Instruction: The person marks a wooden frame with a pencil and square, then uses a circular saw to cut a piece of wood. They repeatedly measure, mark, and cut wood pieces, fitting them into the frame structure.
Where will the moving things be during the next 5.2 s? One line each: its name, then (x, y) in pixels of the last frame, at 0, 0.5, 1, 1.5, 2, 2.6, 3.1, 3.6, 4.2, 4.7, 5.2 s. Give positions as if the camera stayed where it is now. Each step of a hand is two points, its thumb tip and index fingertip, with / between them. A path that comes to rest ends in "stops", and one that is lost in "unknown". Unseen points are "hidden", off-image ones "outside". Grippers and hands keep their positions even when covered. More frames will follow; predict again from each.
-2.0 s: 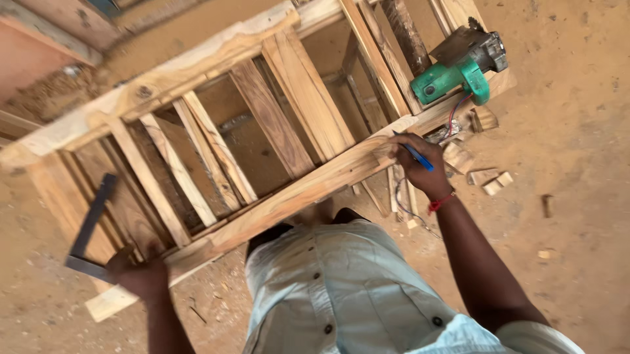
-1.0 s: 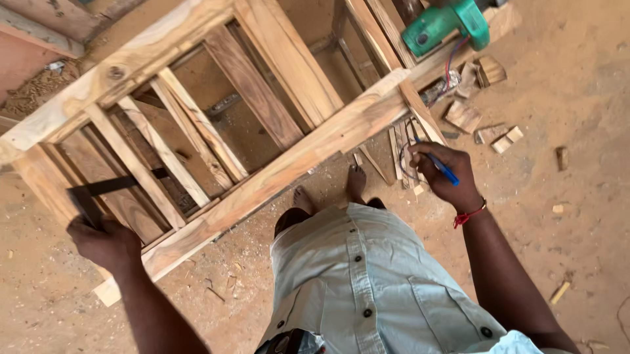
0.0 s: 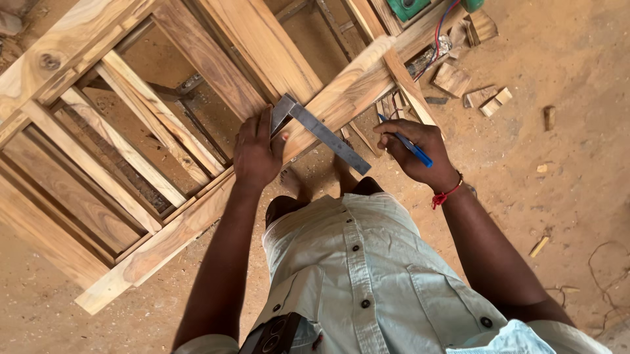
steel try square: (315, 128) (321, 139) (324, 139) (321, 138) (316, 138) (95, 198) (81, 226) (72, 226) (72, 226) hidden hidden
blue pen: (408, 144) (395, 131) (343, 123) (350, 132) (386, 147) (338, 145) (296, 146) (305, 147) stops
green circular saw: (418, 6) (418, 6) (418, 6) (418, 6) (418, 6) (418, 6) (418, 6) (418, 6) outside outside (295, 167)
short pale wooden slat: (293, 126) (293, 126) (293, 126) (293, 126) (293, 126) (293, 126) (293, 126) (293, 126) (285, 116) (299, 88) (311, 83)
left hand: (286, 133)/(267, 107) (300, 147)/(276, 114) (300, 147)/(276, 114) (299, 145)/(275, 114) (292, 138)/(271, 109) (124, 232)/(119, 233) (107, 263)/(97, 276) (213, 188)/(186, 180) (287, 132)/(280, 111) (310, 98)/(300, 76) (326, 84)/(314, 72)
right hand: (383, 139)/(378, 130) (369, 126)/(363, 114) (328, 126)/(320, 111) (328, 131)/(324, 124) (365, 149)/(360, 136) (364, 148)/(350, 137) (323, 136)/(311, 126) (467, 81)/(468, 72) (483, 0)/outside outside (442, 59)/(442, 62)

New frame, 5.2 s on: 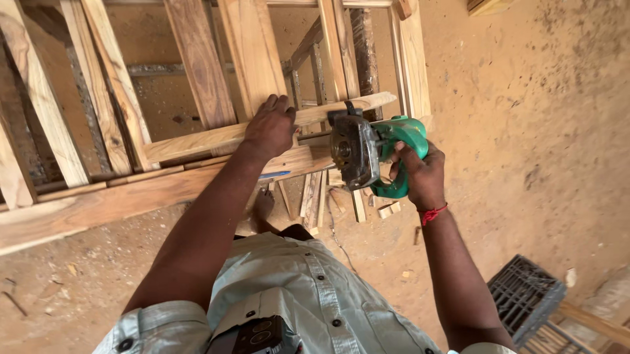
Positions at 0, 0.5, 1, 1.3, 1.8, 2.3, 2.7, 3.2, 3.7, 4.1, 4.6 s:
green circular saw: (374, 152) (336, 142) (323, 145) (320, 143) (319, 139) (318, 137) (317, 135) (317, 132) (314, 129) (319, 133) (319, 137)
short pale wooden slat: (271, 126) (267, 124) (263, 123) (263, 122) (263, 123) (264, 123) (264, 122) (266, 123) (251, 128) (247, 133) (242, 132)
right hand: (400, 143)/(397, 146) (383, 133)/(383, 135) (383, 129)/(382, 131) (384, 127)/(382, 127) (383, 124)/(382, 124) (383, 123)/(381, 123) (382, 120)/(381, 121) (381, 117)/(379, 117) (378, 114)/(376, 114) (382, 115)/(378, 116) (382, 123)/(380, 125)

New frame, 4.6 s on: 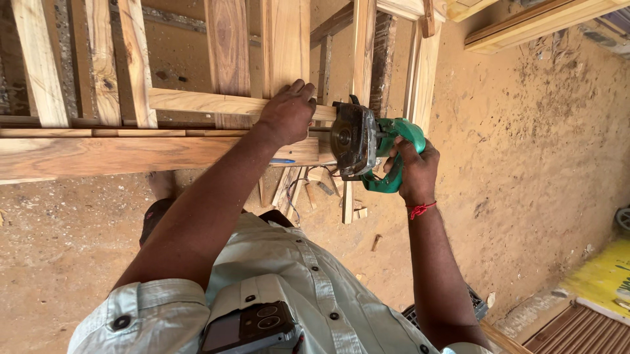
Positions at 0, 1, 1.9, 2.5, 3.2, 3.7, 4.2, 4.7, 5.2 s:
green circular saw: (374, 144) (375, 131) (378, 133) (429, 144) (406, 111) (406, 112) (413, 108) (446, 109) (446, 109)
short pale wooden slat: (244, 105) (243, 106) (242, 104) (234, 122) (355, 144) (378, 186) (292, 174) (227, 96) (183, 61)
left hand: (301, 121)/(308, 109) (301, 122)/(305, 111) (300, 122)/(305, 107) (298, 124)/(296, 102) (370, 157)/(380, 128) (395, 175)/(378, 154) (307, 144)/(281, 147) outside (142, 30)/(158, 50)
right hand: (401, 140)/(397, 140) (400, 123)/(396, 123) (396, 125)/(393, 122) (449, 154)/(444, 152) (407, 132)/(405, 129) (407, 138)/(405, 127) (414, 136)/(406, 125) (312, 177)/(309, 162) (184, 131)/(204, 75)

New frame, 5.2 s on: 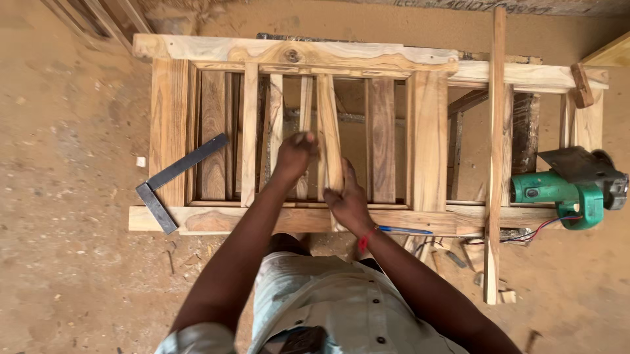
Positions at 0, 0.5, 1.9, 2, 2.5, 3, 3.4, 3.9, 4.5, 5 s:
short pale wooden slat: (331, 148) (320, 131) (316, 125) stops
left hand: (311, 132)/(317, 141) (303, 184)/(305, 178) (314, 197)/(309, 194) stops
right hand: (327, 190)/(342, 155) (312, 170)/(327, 140) (311, 161)/(326, 138) (310, 160)/(326, 137) (314, 163)/(330, 140) (313, 162)/(329, 138) (313, 161)/(328, 136) (313, 159)/(325, 135) (314, 161)/(329, 137) (303, 131)/(325, 92)

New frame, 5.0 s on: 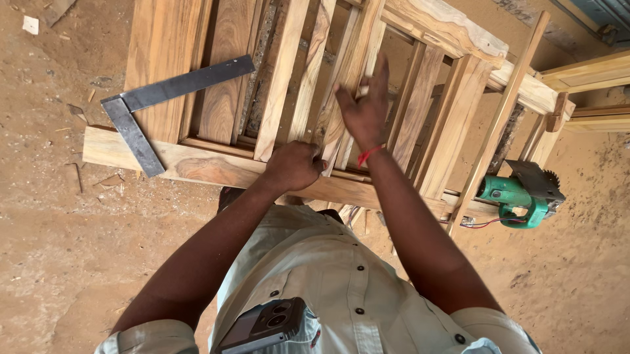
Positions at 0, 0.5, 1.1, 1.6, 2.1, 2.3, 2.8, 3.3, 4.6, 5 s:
green circular saw: (523, 194) (523, 194) (523, 194) (523, 194) (523, 194) (523, 194) (474, 181) (501, 188) (495, 239) (497, 250)
short pale wooden slat: (349, 79) (344, 92) (337, 87) (388, 117) (473, 202) (478, 209) (469, 224) (474, 195) (493, 161) (509, 176)
left hand: (325, 165)/(313, 162) (318, 164)/(308, 160) (314, 162)/(306, 161) (316, 188)/(315, 162) (477, 224)/(469, 189) (481, 229)/(477, 200) (493, 225)/(472, 189) (469, 223)/(471, 192) (460, 188)/(511, 146) (480, 212)/(516, 172)
right hand: (336, 86)/(385, 51) (341, 62)/(376, 14) (339, 63)/(373, 19) (382, 108)/(398, 82) (451, 215)/(443, 195) (499, 240)/(497, 233) (476, 201)/(469, 190) (504, 204)/(506, 198) (526, 259)/(525, 239) (528, 267)/(527, 249)

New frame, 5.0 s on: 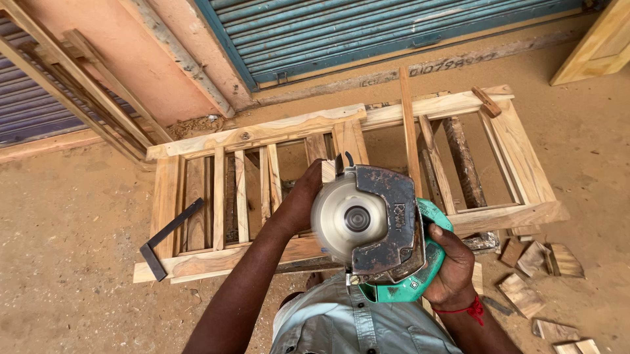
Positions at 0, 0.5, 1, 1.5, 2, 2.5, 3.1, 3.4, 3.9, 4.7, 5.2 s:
green circular saw: (379, 229) (377, 231) (376, 230) (374, 228) (371, 227) (372, 215) (483, 185) (494, 171) (465, 179) (483, 189) (502, 185)
short pale wooden slat: (329, 171) (327, 174) (327, 176) (324, 178) (323, 180) (307, 188) (290, 196) (257, 200) (248, 217) (307, 184) (277, 196)
left hand: (345, 208)/(339, 164) (349, 214)/(345, 170) (349, 220)/(342, 175) (349, 219)/(334, 170) (347, 224)/(336, 177) (340, 224)/(338, 183) (296, 214)/(279, 177) (266, 208)/(258, 191) (253, 225)/(242, 211) (317, 199)/(305, 176) (289, 164)/(273, 156)
right hand: (435, 227)/(413, 210) (432, 232)/(412, 218) (430, 230)/(411, 217) (426, 228)/(405, 214) (421, 226)/(400, 212) (424, 217)/(401, 206) (528, 210)/(514, 210) (524, 198)/(516, 198) (491, 202)/(484, 201) (526, 219)/(512, 202) (539, 236)/(514, 239)

